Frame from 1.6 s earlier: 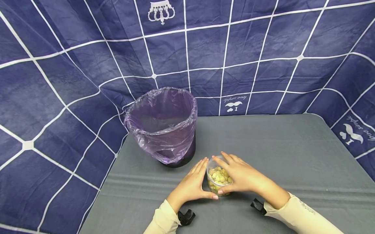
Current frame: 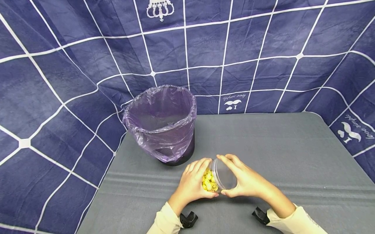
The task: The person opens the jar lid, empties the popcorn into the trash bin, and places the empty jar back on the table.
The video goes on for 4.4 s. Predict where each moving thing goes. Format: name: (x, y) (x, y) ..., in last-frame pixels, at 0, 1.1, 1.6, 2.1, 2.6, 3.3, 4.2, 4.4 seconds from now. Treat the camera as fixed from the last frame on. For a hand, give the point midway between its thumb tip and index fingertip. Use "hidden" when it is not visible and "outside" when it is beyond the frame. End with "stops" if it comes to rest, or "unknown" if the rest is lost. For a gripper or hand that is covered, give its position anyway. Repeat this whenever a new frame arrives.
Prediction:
right hand: (218, 177) (218, 169) (219, 178) (218, 169) (219, 176) (218, 170) (223, 164) (222, 166)

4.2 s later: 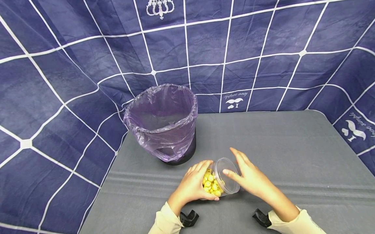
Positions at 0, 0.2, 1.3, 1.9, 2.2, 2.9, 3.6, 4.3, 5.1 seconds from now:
clear round jar lid: (227, 175) (227, 175) (230, 174) (246, 165) (252, 169) (253, 169) (251, 173) stops
right hand: (225, 164) (224, 166) (225, 177) (242, 166) (247, 169) (244, 167) (231, 133) (209, 112) (192, 104)

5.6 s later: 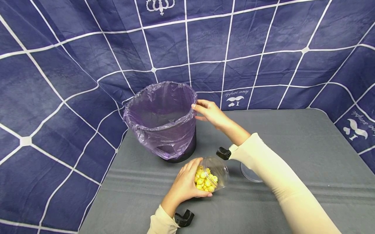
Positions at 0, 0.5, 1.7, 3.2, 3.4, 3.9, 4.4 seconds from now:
clear plastic jar: (210, 175) (196, 164) (151, 106) (154, 94) (152, 94) (151, 92) (146, 85)
yellow popcorn: (206, 180) (193, 169) (155, 119) (154, 102) (158, 101) (165, 104) hidden
left hand: (205, 178) (192, 168) (146, 108) (155, 89) (155, 92) (154, 90) (154, 81)

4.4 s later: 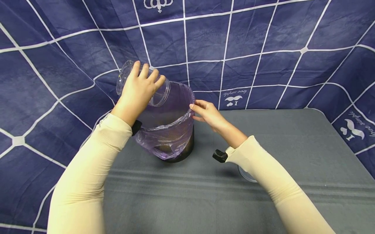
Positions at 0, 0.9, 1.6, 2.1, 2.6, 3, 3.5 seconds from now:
clear plastic jar: (143, 84) (149, 67) (154, 76) (173, 108) (180, 134) (186, 145) (191, 158)
left hand: (151, 80) (145, 69) (147, 76) (163, 110) (171, 137) (178, 148) (184, 161)

